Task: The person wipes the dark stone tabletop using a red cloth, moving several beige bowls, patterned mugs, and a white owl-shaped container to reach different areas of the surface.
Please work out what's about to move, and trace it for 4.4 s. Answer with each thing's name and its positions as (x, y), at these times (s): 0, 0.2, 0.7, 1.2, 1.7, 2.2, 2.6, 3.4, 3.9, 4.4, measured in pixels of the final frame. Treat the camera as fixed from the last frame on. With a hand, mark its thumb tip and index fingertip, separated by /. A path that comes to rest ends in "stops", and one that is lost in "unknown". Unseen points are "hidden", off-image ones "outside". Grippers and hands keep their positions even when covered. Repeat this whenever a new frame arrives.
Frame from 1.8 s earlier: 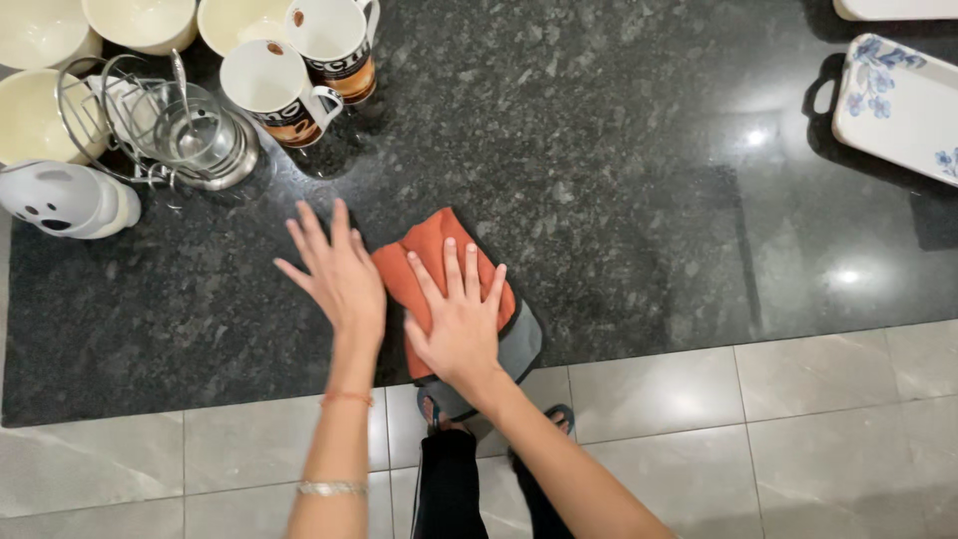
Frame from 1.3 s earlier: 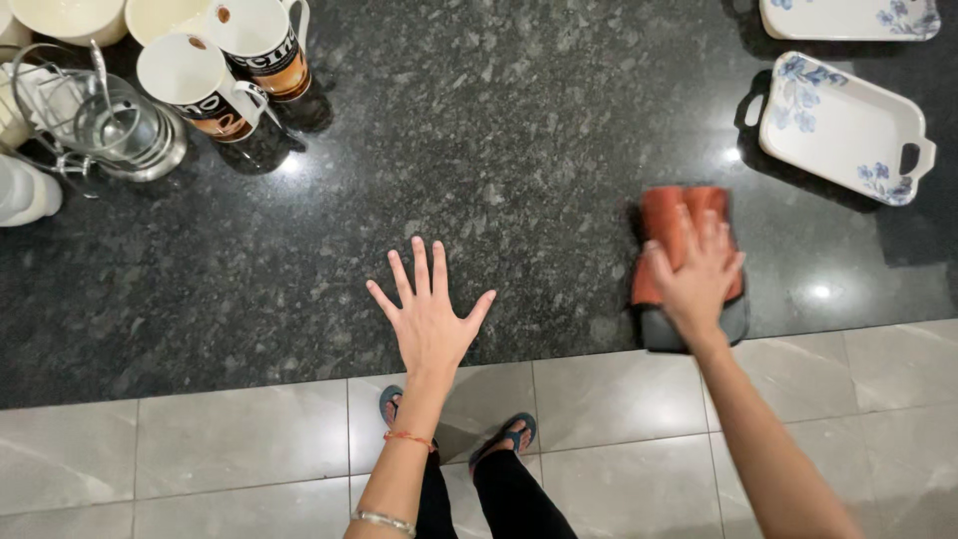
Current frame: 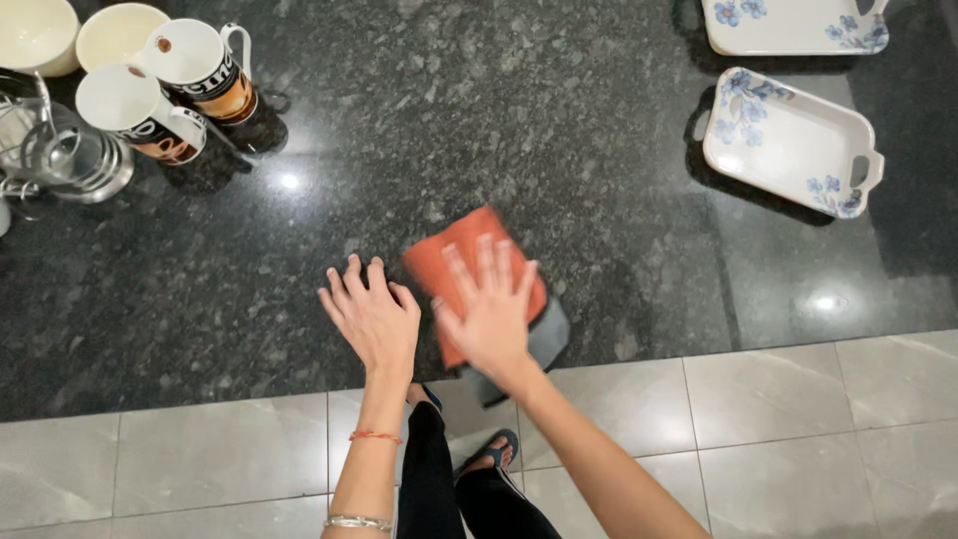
red and gray cloth: (485, 301) (528, 282) (503, 236) (452, 118) (465, 163) (505, 116) (469, 59) (460, 8) outside outside
left hand: (389, 286)/(374, 261) (402, 270)/(362, 241) (386, 207)/(356, 185) (360, 118)/(332, 75) (369, 111)/(330, 63) (370, 124)/(349, 87) (350, 104)/(332, 98) (363, 3)/outside outside outside
right hand: (438, 304)/(453, 248) (487, 291)/(492, 235) (462, 241)/(471, 187) (420, 122)/(416, 69) (438, 177)/(430, 123) (469, 113)/(485, 57) (430, 59)/(436, 1) (421, 4)/outside outside outside

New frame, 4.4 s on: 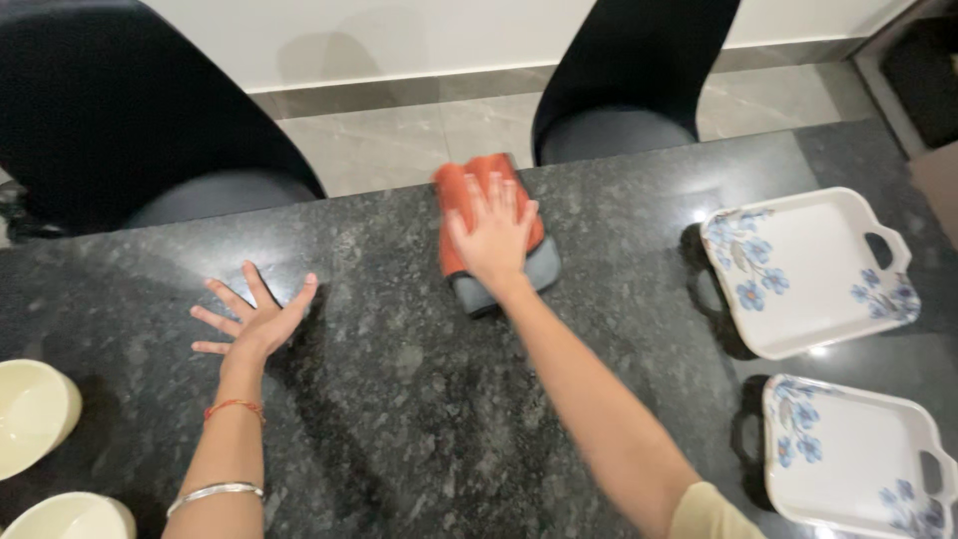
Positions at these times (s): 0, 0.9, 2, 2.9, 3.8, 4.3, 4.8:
red and gray cloth: (493, 232) (355, 284) (441, 332) (414, 417) (502, 431) (496, 348) (410, 525)
left hand: (315, 281)/(245, 266) (291, 264)/(243, 262) (337, 302)/(237, 257) (332, 300)/(231, 252) (323, 298)/(220, 247) (306, 323)/(258, 294) outside/(275, 514)
right hand: (452, 218)/(472, 177) (315, 298)/(306, 243) (411, 346)/(396, 291) (390, 441)/(366, 383) (470, 438)/(459, 380) (443, 348)/(453, 293) outside/(341, 500)

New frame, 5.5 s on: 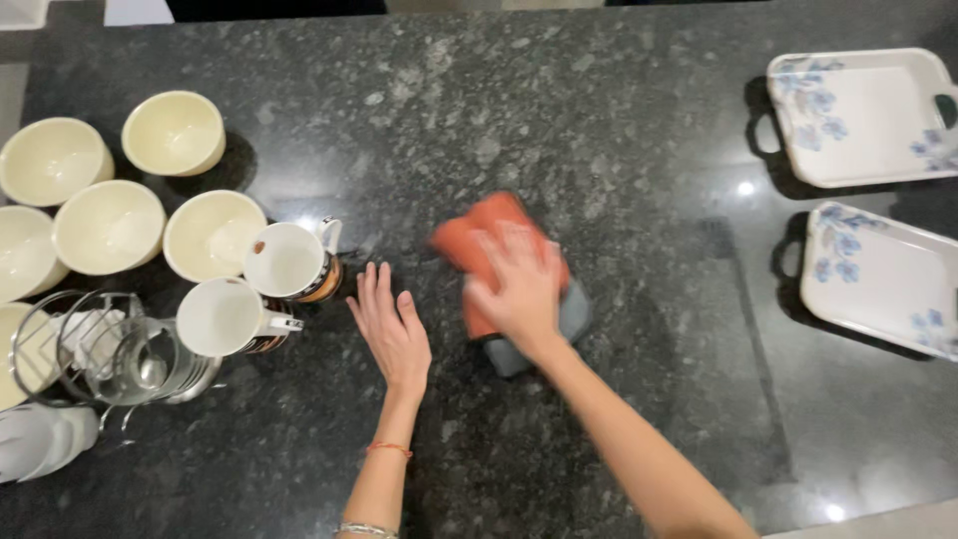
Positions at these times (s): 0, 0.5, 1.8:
red and gray cloth: (512, 280) (594, 281) (475, 388)
left hand: (405, 290)/(383, 264) (424, 299)/(408, 263) (409, 302)/(407, 284)
right hand: (474, 285)/(482, 238) (552, 264)/(593, 223) (424, 408)/(422, 347)

